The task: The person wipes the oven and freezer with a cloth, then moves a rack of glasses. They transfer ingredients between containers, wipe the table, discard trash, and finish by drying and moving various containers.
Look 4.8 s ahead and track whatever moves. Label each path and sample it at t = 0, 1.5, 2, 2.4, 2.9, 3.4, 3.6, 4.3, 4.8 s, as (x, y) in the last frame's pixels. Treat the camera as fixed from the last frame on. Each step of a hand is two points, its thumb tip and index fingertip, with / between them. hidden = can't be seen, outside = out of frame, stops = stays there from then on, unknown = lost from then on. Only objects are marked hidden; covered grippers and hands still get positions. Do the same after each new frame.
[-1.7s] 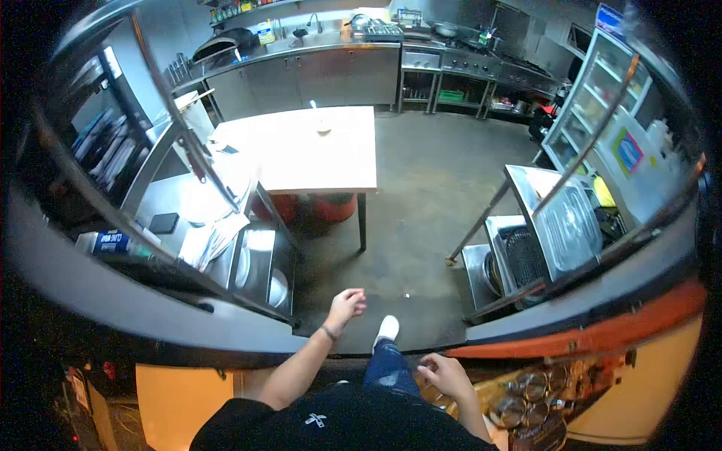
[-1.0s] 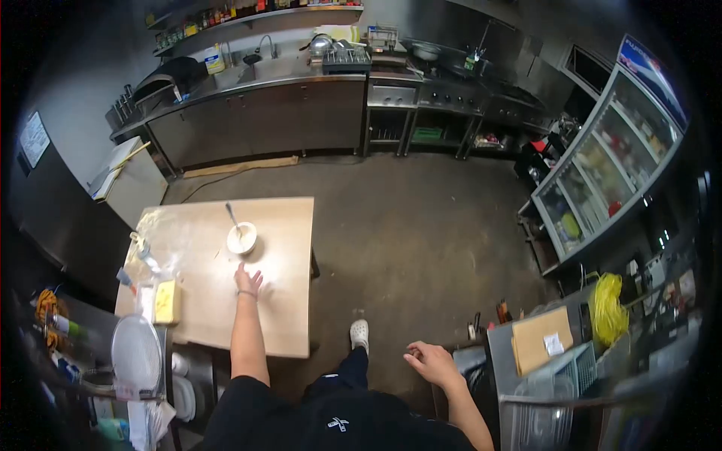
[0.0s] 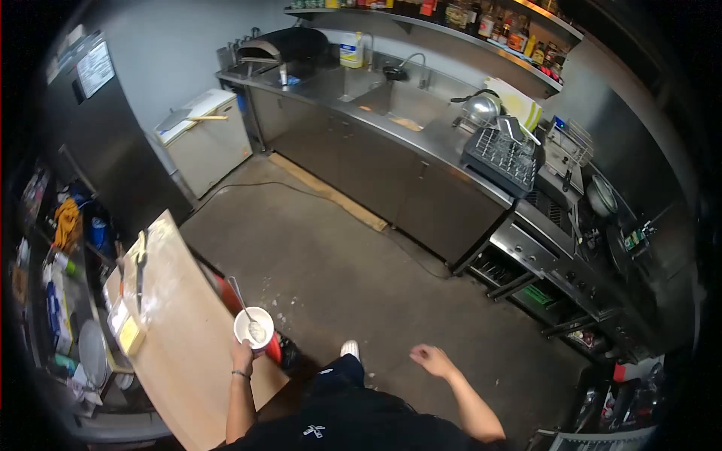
white bowl with spoon: (254, 327) (396, 133) stops
metal pizza peel with wooden handle: (186, 118) (186, 118) (190, 121) (194, 124) (200, 127) (272, 105) (305, 106) (318, 77) (333, 85)
left hand: (246, 337)/(246, 326) (271, 145)/(265, 150) unknown
right hand: (413, 353)/(415, 348) (399, 139)/(398, 142) unknown

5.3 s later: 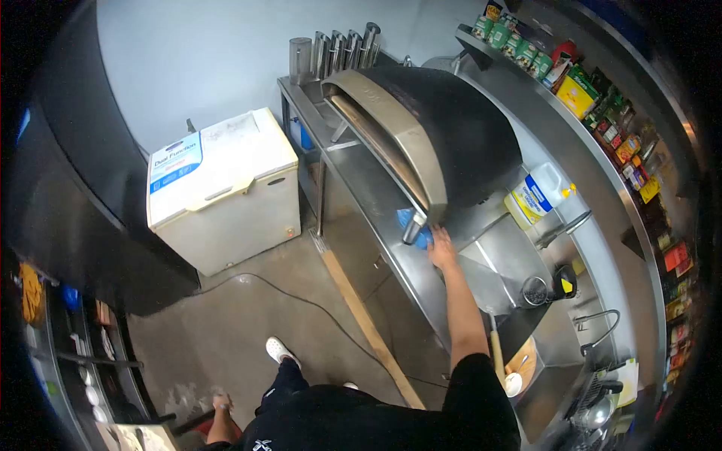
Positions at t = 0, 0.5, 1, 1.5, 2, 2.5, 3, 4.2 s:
blue cloth: (417, 231) (382, 255) (358, 161) (380, 196) (346, 152) (351, 175) (268, 99) (212, 167)
left hand: (232, 392)/(231, 394) (195, 326)/(197, 328) (189, 301)/(189, 304) (196, 251)/(196, 253) (188, 253)/(188, 255) (183, 257)/(184, 259) (180, 313)/(182, 318) (157, 326)/(158, 327)
right hand: (430, 242)/(432, 229) (382, 248)/(390, 258) (356, 158)/(361, 160) (373, 191)/(381, 185) (337, 147)/(338, 146) (342, 176)/(350, 168) (268, 96)/(272, 90) (209, 162)/(210, 162)

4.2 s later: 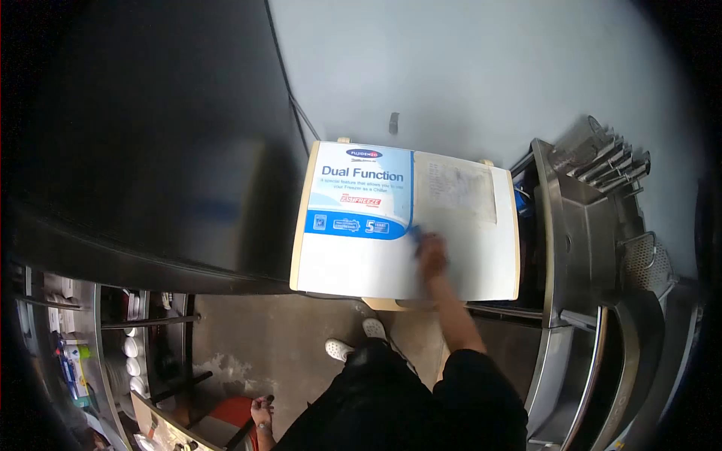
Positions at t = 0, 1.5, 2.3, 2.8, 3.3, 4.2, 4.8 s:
blue cloth: (417, 237) (251, 343) (155, 420) (166, 420) (176, 432) outside outside
pizza cutter and large knife: hidden (189, 449) (187, 447) (190, 447) outside outside outside
orange-handled spatula: hidden (162, 417) (162, 417) (163, 427) (173, 444) outside outside
left hand: (265, 397)/(265, 397) (329, 426)/(334, 426) (190, 433)/(202, 442) (198, 440)/(208, 442) outside outside outside
right hand: (423, 240)/(423, 236) (239, 345)/(235, 342) (151, 425)/(147, 419) (164, 428)/(161, 423) (178, 442)/(175, 446) outside outside

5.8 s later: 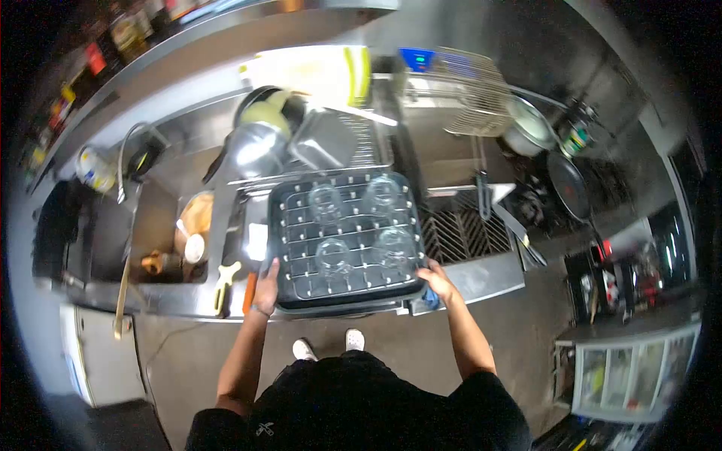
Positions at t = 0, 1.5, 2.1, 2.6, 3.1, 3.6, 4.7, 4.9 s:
blue cloth: (431, 297) outside (95, 395) (75, 355) (74, 342) (37, 273) (59, 282) (71, 280)
gray rack of glasses: (346, 239) hidden (79, 414) (61, 377) (59, 359) (62, 355) (52, 344) (52, 344)
right hand: (415, 268)/(413, 255) (116, 446)/(116, 433) (86, 391)/(87, 390) (68, 355)/(69, 355) (66, 340)/(69, 337) (39, 282)/(37, 278) (61, 289)/(60, 284) (70, 282)/(73, 279)

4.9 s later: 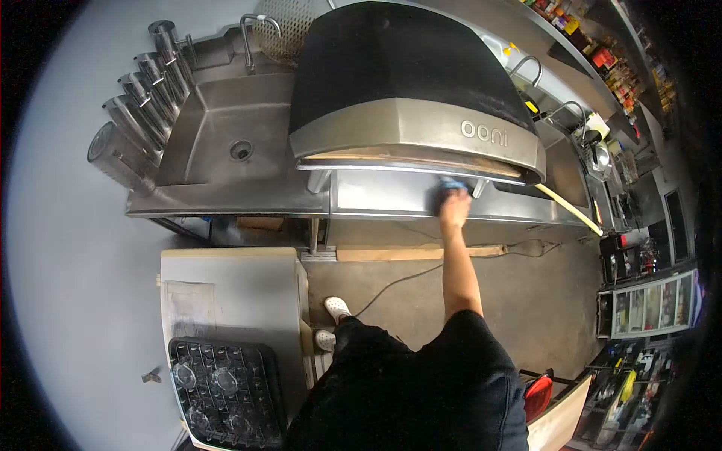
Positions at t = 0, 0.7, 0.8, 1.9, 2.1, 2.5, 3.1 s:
blue cloth: (452, 188) (512, 210) (487, 209) (524, 344) (495, 379) (497, 420) (506, 446)
left hand: (206, 450)/(200, 446) (298, 353)/(297, 355) (317, 344)/(313, 345) (485, 253)/(482, 250) (521, 264)/(518, 262) (554, 328)/(553, 327) (557, 450)/(552, 450)
right hand: (445, 193)/(443, 190) (506, 209)/(505, 208) (491, 216)/(489, 211) (542, 344)/(537, 348) (520, 385)/(513, 385) (514, 434)/(515, 432) outside

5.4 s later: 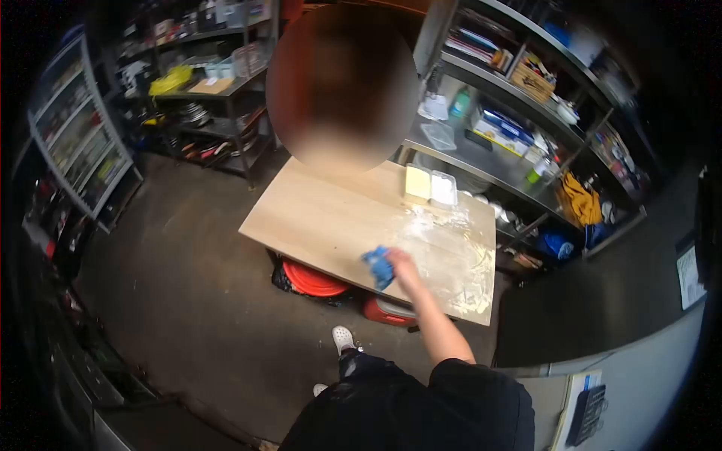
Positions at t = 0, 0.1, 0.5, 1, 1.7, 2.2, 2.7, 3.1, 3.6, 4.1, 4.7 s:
plastic container of yellow ingredient: (417, 184) (417, 184) (417, 184) (417, 184) (390, 184) (342, 190) stops
clear plastic lid: (438, 136) (438, 136) (438, 136) (437, 130) (434, 141) (393, 197) (453, 191) (443, 183) (435, 188) stops
clear plastic lid: (441, 133) (441, 133) (441, 133) (441, 133) (432, 147) (387, 209) (375, 217) (375, 217) (375, 217) (375, 217) (369, 228)

